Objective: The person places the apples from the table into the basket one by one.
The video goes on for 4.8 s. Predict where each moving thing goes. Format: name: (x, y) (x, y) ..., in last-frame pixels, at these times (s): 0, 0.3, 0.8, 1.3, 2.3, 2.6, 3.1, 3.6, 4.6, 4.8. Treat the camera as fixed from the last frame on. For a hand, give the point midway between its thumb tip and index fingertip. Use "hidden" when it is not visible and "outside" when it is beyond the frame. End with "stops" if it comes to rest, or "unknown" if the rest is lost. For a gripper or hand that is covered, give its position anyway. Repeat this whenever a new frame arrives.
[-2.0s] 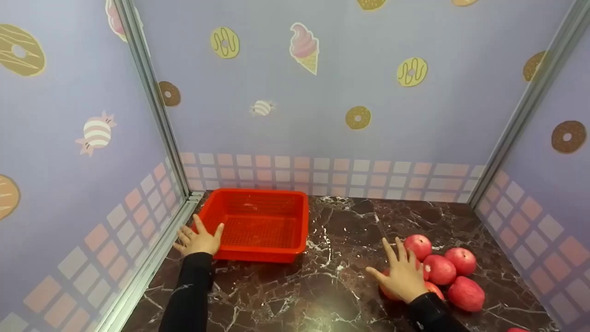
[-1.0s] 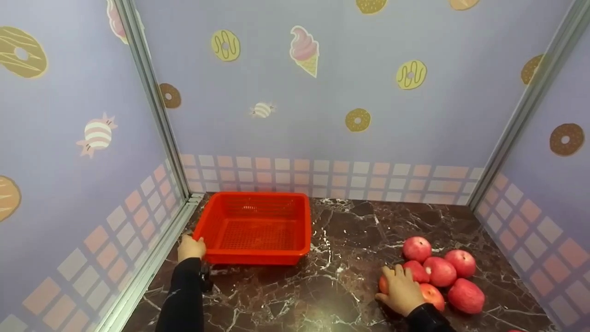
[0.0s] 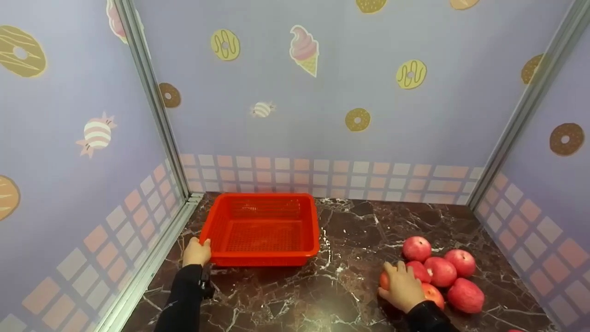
red plastic basket: (262, 230) (268, 232) (279, 235) (296, 241) (321, 255) (323, 257) (325, 259) (328, 263) stops
yellow-orange apple: (393, 281) (394, 278) (398, 273) (399, 269) (398, 250) (389, 246) (379, 237) (361, 235) (328, 256) (331, 259)
left hand: (202, 238) (208, 240) (218, 242) (232, 246) (259, 262) (261, 267) (262, 270) stops
right hand: (378, 275) (380, 271) (384, 267) (386, 264) (384, 243) (373, 239) (362, 230) (344, 228) (312, 252) (314, 256)

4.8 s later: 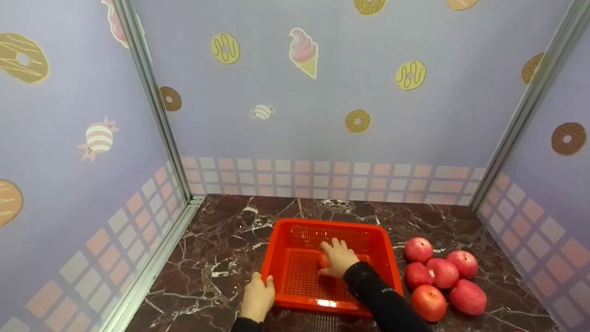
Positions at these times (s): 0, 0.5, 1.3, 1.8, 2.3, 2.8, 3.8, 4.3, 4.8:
left hand: (265, 275) (265, 275) (265, 274) (265, 274) (265, 275) (266, 275) (271, 258) stops
right hand: (316, 258) (319, 264) (314, 251) (335, 231) (383, 229) (414, 264) (412, 285) stops

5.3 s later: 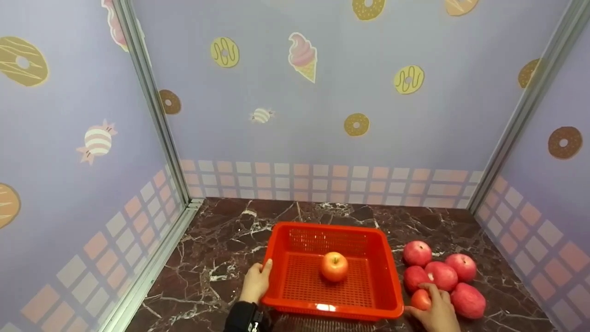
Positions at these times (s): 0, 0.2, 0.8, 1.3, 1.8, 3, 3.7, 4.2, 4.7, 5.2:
orange-red apple: (426, 304) (426, 304) (433, 302) (424, 287) (391, 285) (364, 288) (361, 291) (357, 294) stops
right hand: (407, 292) (409, 292) (420, 288) (410, 271) (376, 273) (347, 285) (346, 286) (344, 275) (345, 272) (348, 268)

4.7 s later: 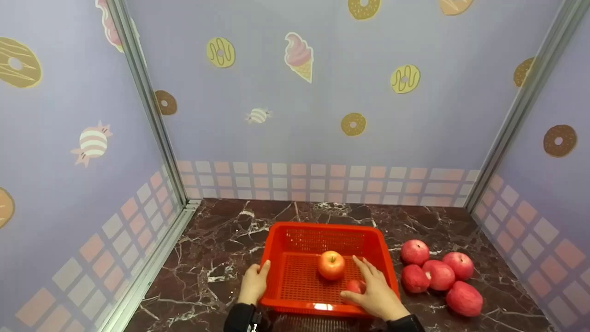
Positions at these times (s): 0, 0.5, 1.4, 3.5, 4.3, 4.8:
right hand: (343, 271) (346, 267) (372, 259) unknown

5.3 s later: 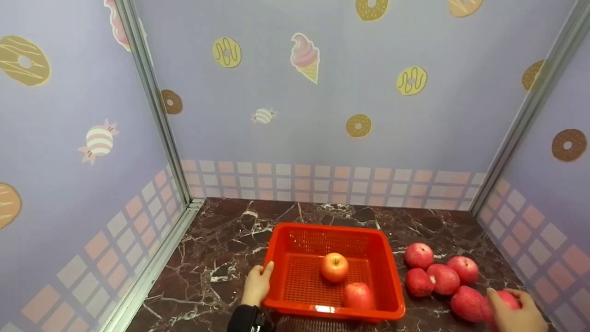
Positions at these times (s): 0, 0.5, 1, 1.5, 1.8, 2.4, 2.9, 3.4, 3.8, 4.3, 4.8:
pinkish-red apple: (502, 307) (460, 290) (421, 284) (400, 274) (383, 277) (370, 291) stops
right hand: (496, 286) (450, 269) (409, 262) (386, 257) (367, 264) (354, 284) (351, 287) (347, 283) (351, 269) (357, 263) (361, 261)

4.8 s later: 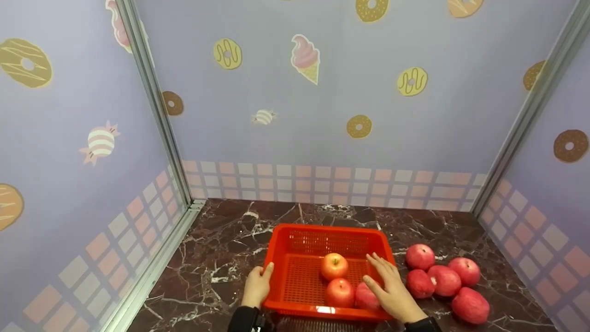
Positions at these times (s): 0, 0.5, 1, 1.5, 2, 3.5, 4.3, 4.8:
right hand: (361, 262) (366, 261) (399, 258) (450, 268) (470, 279) (458, 287) (461, 291) (464, 290)

